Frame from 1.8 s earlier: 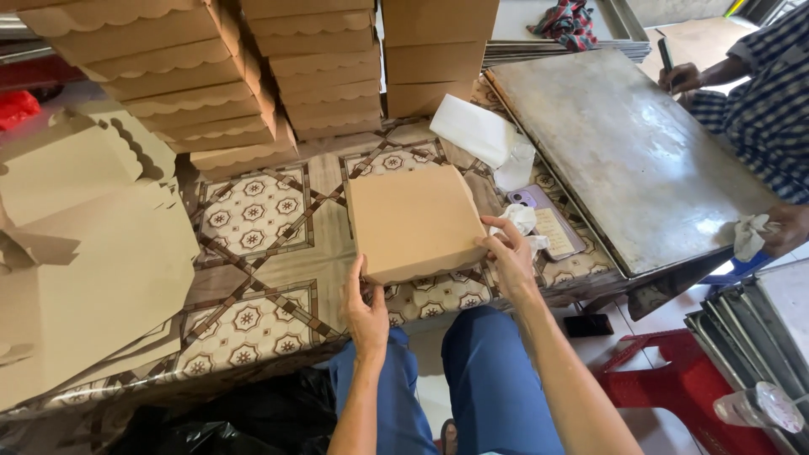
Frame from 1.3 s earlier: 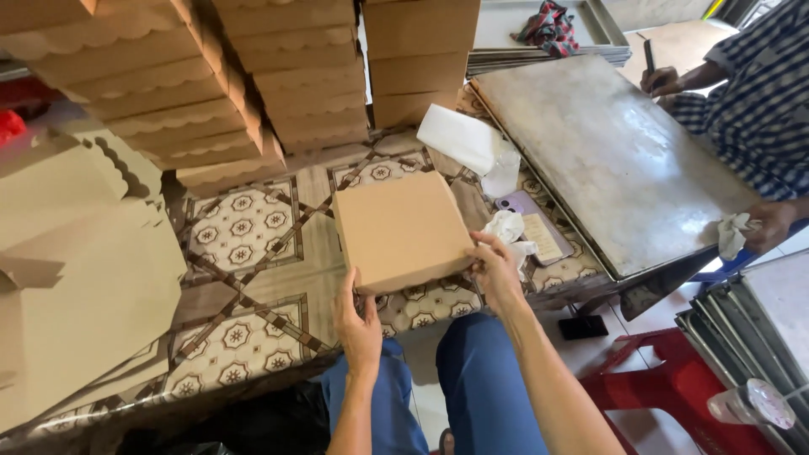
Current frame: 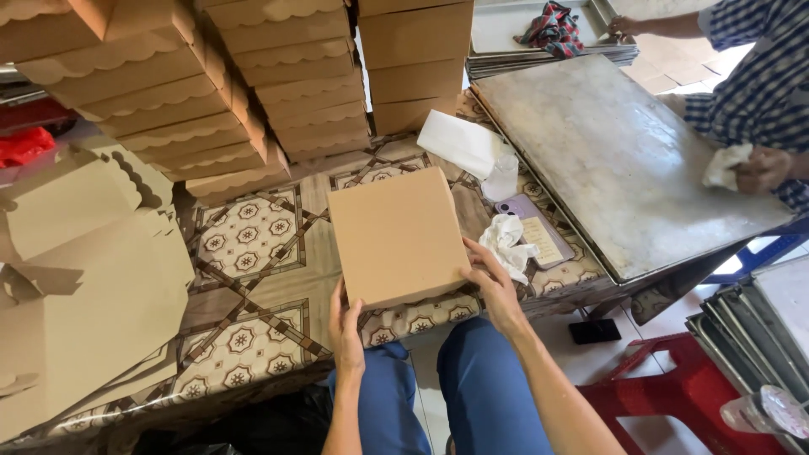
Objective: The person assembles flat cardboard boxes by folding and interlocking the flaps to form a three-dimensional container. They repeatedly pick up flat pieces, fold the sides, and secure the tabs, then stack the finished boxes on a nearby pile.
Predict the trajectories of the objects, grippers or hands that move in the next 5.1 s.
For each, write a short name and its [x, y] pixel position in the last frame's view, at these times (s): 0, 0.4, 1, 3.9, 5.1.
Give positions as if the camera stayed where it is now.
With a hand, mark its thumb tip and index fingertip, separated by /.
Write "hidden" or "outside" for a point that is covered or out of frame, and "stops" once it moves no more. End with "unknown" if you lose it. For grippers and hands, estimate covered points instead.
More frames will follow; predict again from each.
closed brown cardboard box: [397, 238] [397, 244] [397, 244] hidden [64, 16]
small stack of scalloped cardboard boxes: [44, 23] [44, 23] [44, 23] outside outside
left hand: [357, 298]/[343, 273] [356, 308]/[333, 287] [358, 311]/[342, 289] [79, 24]/outside outside

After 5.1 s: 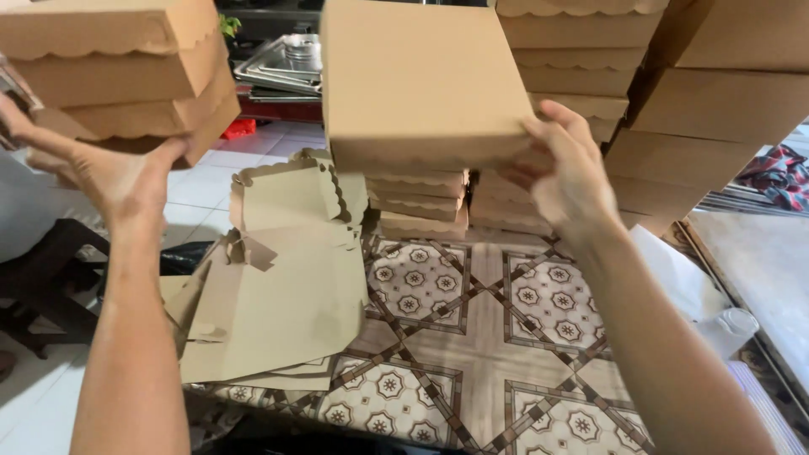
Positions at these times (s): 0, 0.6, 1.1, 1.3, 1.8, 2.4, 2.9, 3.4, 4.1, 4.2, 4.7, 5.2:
closed brown cardboard box: [423, 86] [370, 73] [404, 48] [398, 46] [419, 50] [419, 50] hidden hidden hidden hidden hidden hidden
small stack of scalloped cardboard boxes: [120, 78] [100, 71] outside outside outside [373, 27] hidden hidden hidden hidden hidden hidden
scalloped cardboard box blank: [291, 268] [291, 268] [291, 268] [291, 268] [291, 268] [291, 268] [291, 268] [288, 278] outside outside [549, 374] [549, 365]
left hand: [184, 137]/[5, 125] [163, 135]/outside [229, 67]/[35, 22] [279, 30]/outside [389, 0]/outside [402, 41]/[301, 2] [349, 300]/[329, 267] [334, 336]/[336, 333] outside outside outside outside
right hand: [528, 122]/[539, 107] [445, 90]/[467, 90] [441, 80]/[468, 32] [446, 89]/[417, 47] [475, 119]/[449, 69] [577, 384]/[563, 351] outside outside outside outside outside outside

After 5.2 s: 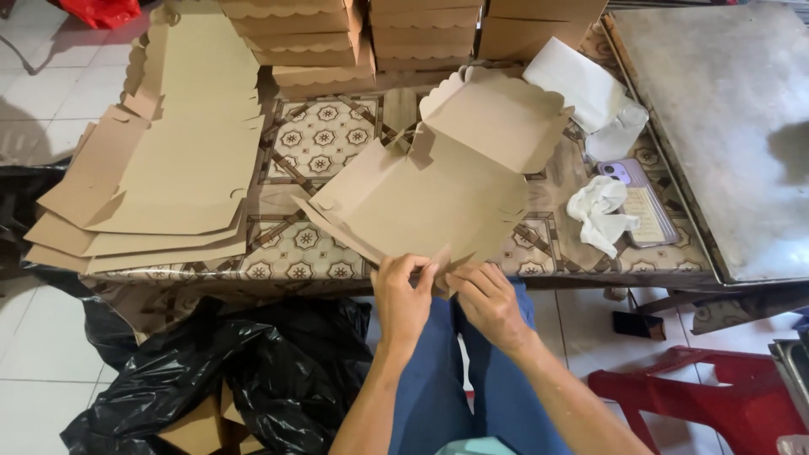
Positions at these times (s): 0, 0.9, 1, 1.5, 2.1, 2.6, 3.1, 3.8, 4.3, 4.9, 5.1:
scalloped cardboard box blank: [436, 183] [437, 178] [436, 178] [445, 182] [447, 178] [444, 172] [450, 178] [458, 188] stops
left hand: [438, 265]/[432, 268] [429, 256]/[420, 271] [428, 257]/[419, 271] [422, 277]/[427, 278] [424, 279]/[425, 284] [497, 210]/[480, 222] [504, 188]/[504, 190] [490, 222]/[491, 219] [489, 225]/[489, 226] [493, 232]/[494, 228] [490, 232]/[491, 229]
right hand: [459, 280]/[447, 285] [437, 270]/[435, 276] [436, 270]/[435, 277] [446, 273]/[444, 278] [440, 284]/[434, 280] [432, 290]/[427, 285] [503, 247]/[495, 235] [510, 231]/[504, 237] [508, 234]/[502, 238] [515, 233]/[507, 240] [516, 234]/[506, 240]

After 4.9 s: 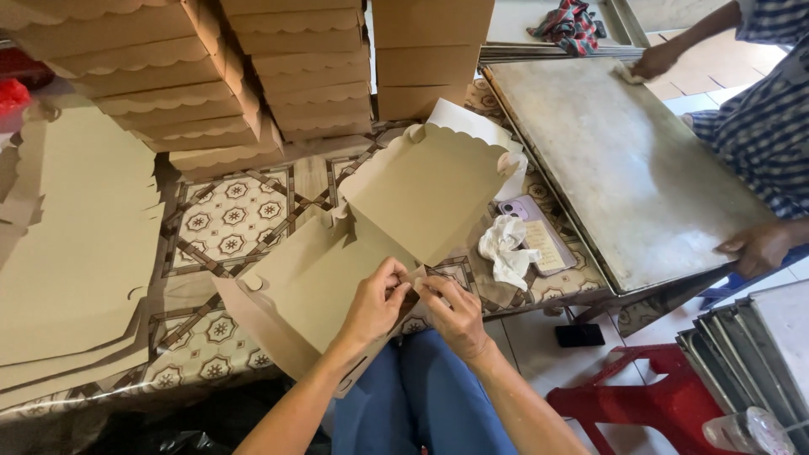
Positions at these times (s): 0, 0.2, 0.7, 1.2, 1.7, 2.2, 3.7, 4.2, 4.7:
scalloped cardboard box blank: [367, 246] [366, 250] [367, 252] [365, 258] [365, 258] [368, 259] [283, 281] stops
left hand: [409, 285]/[409, 281] [405, 285]/[406, 283] [409, 292]/[408, 293] [416, 288]/[421, 299] [410, 302]/[412, 302] [416, 310]/[419, 307] unknown
right hand: [424, 286]/[418, 294] [422, 288]/[415, 295] [420, 291]/[416, 299] [439, 308]/[419, 282] [445, 317]/[412, 297] [433, 307]/[432, 318] [408, 341]/[409, 349] [415, 328]/[417, 332] [436, 336]/[427, 299]

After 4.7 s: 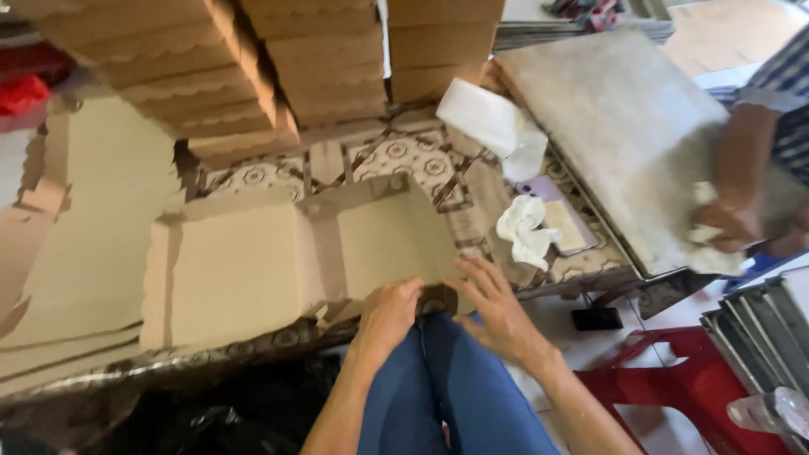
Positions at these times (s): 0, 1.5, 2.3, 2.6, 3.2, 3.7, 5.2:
scalloped cardboard box blank: [303, 262] [303, 261] [312, 259] [311, 259] [318, 265] [312, 261] [320, 257]
left hand: [417, 293]/[423, 293] [439, 275]/[440, 260] [426, 268]/[431, 264] [434, 275]/[436, 272] [440, 285]/[441, 286] [439, 274]/[441, 274] [347, 301]/[348, 301]
right hand: [454, 318]/[445, 281] [440, 313]/[439, 301] [442, 277]/[441, 286] [447, 281]/[445, 289] [464, 282]/[462, 293] [458, 274]/[455, 278] [373, 321]/[381, 317]

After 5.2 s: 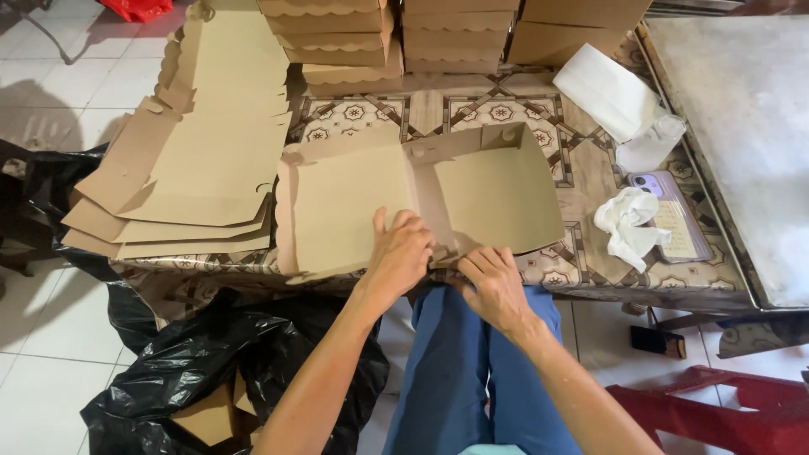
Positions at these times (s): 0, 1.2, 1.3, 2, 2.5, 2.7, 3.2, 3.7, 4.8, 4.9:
scalloped cardboard box blank: [415, 202] [427, 198] [426, 194] [423, 196] [431, 194] [431, 193] [433, 190] [427, 195] [432, 203] [423, 196]
left hand: [430, 251]/[430, 251] [458, 243]/[459, 243] [457, 242]/[459, 242] [453, 247]/[471, 241] [451, 259]/[464, 232] [444, 253]/[452, 239] [451, 251]/[453, 247] [443, 254]/[446, 251] [355, 272]/[369, 271] [336, 270]/[334, 254]
right hand: [453, 277]/[463, 275] [459, 259]/[479, 257] [462, 255]/[478, 253] [491, 259]/[487, 229] [492, 253]/[477, 227] [489, 253]/[477, 227] [500, 251]/[478, 227] [505, 247]/[485, 239] [488, 245]/[489, 251] [493, 245]/[487, 249]

